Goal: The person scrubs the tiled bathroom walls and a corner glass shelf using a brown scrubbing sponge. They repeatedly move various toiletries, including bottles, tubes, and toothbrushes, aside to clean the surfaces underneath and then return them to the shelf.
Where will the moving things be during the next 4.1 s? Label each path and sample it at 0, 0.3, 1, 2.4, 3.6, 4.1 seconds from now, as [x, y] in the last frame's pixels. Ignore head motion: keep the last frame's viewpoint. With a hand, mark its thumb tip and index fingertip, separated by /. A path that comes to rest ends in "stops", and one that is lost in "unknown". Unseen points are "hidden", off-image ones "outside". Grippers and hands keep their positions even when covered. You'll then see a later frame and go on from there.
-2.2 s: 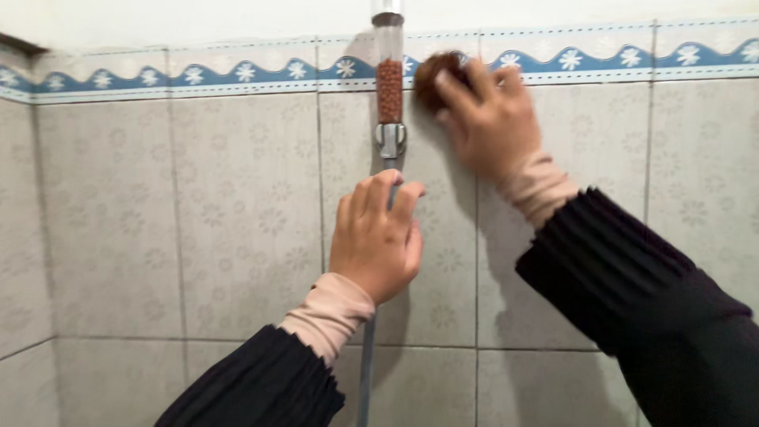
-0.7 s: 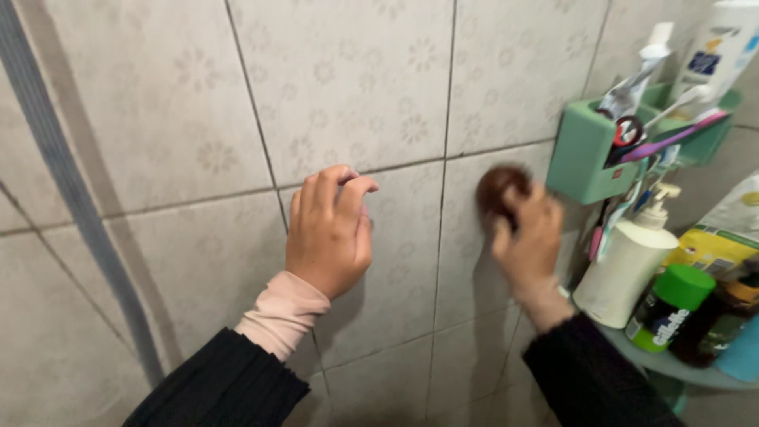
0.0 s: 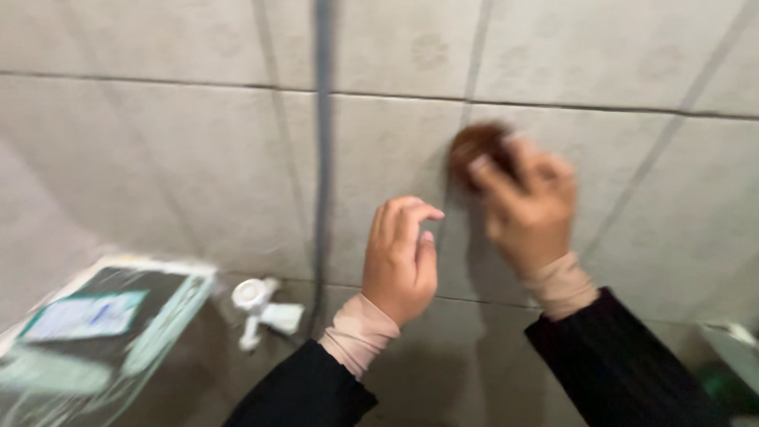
brown scrubbing sponge: [482, 157] [413, 216] [104, 325] [126, 289] [136, 283] [237, 345]
teal and white cleaner packet: [85, 316] [85, 316] [85, 316] [135, 274] [110, 294] [98, 315]
left hand: [424, 236]/[435, 214] [246, 266]/[236, 245] [15, 342]/[5, 368] [119, 271]/[109, 275] [72, 272]/[71, 276] [175, 308]/[172, 281]
right hand: [504, 196]/[485, 166] [442, 229]/[411, 220] [118, 347]/[95, 316] [135, 302]/[128, 279] [155, 270]/[119, 280] [248, 322]/[219, 339]

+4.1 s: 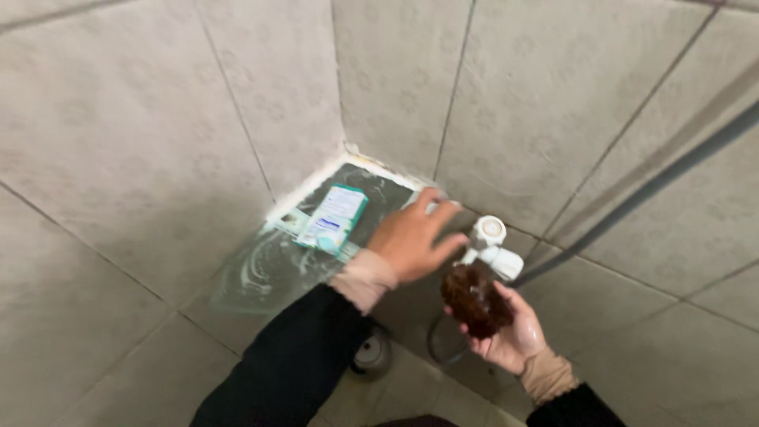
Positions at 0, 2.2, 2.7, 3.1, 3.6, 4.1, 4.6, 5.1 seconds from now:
brown scrubbing sponge: [477, 299] outside outside outside outside outside outside outside
left hand: [454, 245]/[450, 215] outside outside outside outside outside outside outside
right hand: [497, 282]/[456, 284] outside outside outside outside outside outside outside

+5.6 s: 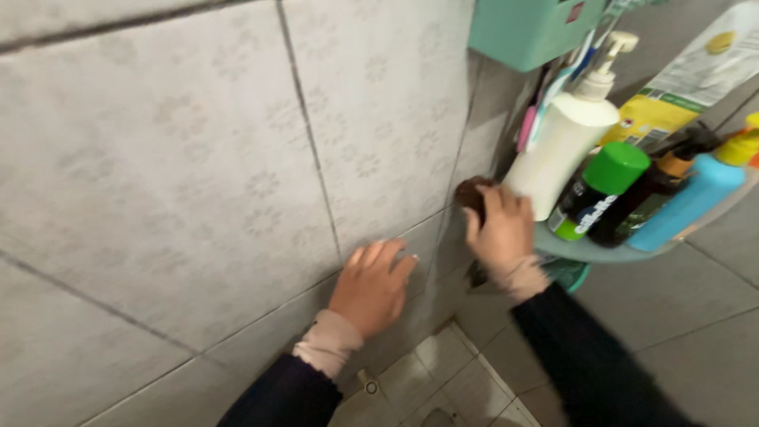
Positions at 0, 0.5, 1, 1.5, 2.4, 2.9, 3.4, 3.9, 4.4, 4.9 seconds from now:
brown scrubbing sponge: [476, 196] [441, 139] [620, 99] [635, 59] outside outside hidden hidden hidden hidden
left hand: [398, 277]/[409, 256] [414, 191]/[429, 155] [366, 85]/[394, 1] [532, 23]/outside outside unknown
right hand: [466, 218]/[477, 191] [436, 170]/[466, 137] [572, 126]/[630, 100] [606, 82]/[678, 47] outside outside unknown

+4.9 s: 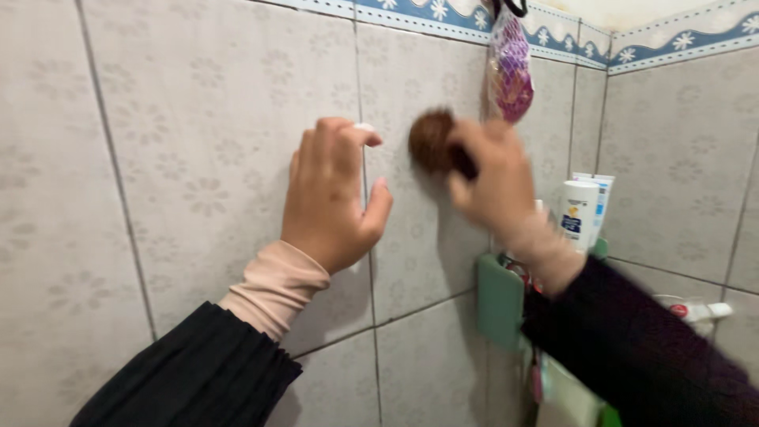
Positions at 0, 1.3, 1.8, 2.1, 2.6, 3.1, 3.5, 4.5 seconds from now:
brown scrubbing sponge: [438, 142] [424, 178] [410, 171] [493, 53] [434, 60] [412, 114] [387, 90] [498, 71]
purple mesh bag of soap: [510, 71] [510, 71] [510, 71] [510, 71] [510, 71] [372, 2] outside [396, 56]
left hand: [377, 181]/[370, 137] [368, 168]/[364, 128] [363, 166]/[361, 132] [373, 166]/[373, 132] [390, 153]/[384, 107] [368, 54]/[372, 46] [344, 46]/[361, 26] [424, 164]/[432, 152]
right hand: [449, 181]/[443, 148] [458, 177]/[426, 192] [446, 172]/[414, 184] [480, 76]/[490, 32] [435, 94]/[443, 50] [436, 137]/[431, 98] [410, 126]/[405, 84] [503, 88]/[513, 60]

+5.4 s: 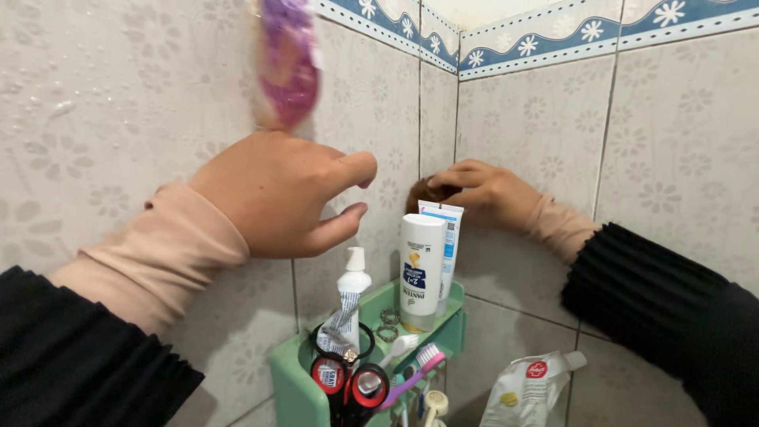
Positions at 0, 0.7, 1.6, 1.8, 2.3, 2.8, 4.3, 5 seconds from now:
brown scrubbing sponge: [427, 196] [480, 94] [460, 131] [462, 122] [604, 33] [569, 2] [634, 219] [599, 233]
left hand: [359, 212]/[352, 183] [363, 213]/[356, 188] [348, 216]/[338, 195] [353, 214]/[341, 193] [349, 201]/[336, 182] [356, 191]/[343, 175] [424, 252]/[406, 235] [494, 367]/[483, 343]
right hand: [454, 211]/[441, 199] [485, 132]/[480, 98] [473, 164]/[457, 132] [471, 165]/[460, 134] [598, 86]/[598, 36] [561, 51]/outside [661, 252]/[636, 212] [612, 284]/[602, 247]

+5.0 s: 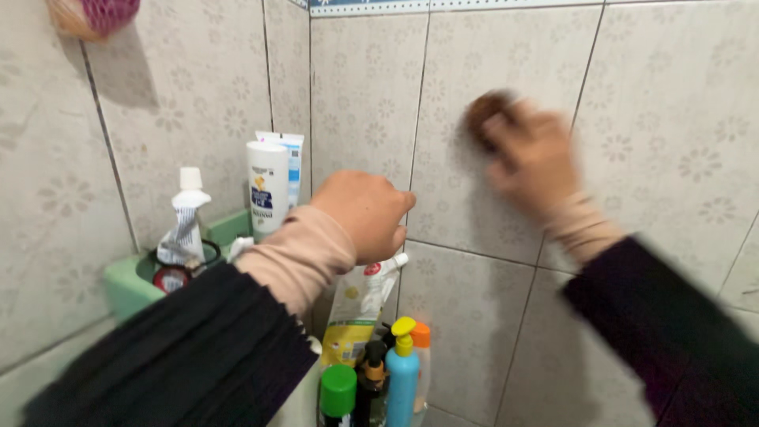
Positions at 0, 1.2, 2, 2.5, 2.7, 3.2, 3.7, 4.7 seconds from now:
brown scrubbing sponge: [492, 121] [630, 221] outside outside [655, 104] [562, 127] [685, 35] outside
left hand: [397, 230]/[391, 215] [507, 250]/[503, 236] [646, 286]/[654, 269] [603, 184]/[635, 142] [606, 142]/[647, 94] [557, 52]/outside [542, 64]/outside [454, 132]/[467, 88]
right hand: [500, 166]/[493, 133] [635, 238]/[636, 219] outside [757, 196]/outside [682, 140]/[705, 102] [577, 153]/[582, 108] [678, 74]/[707, 18] [574, 36]/outside

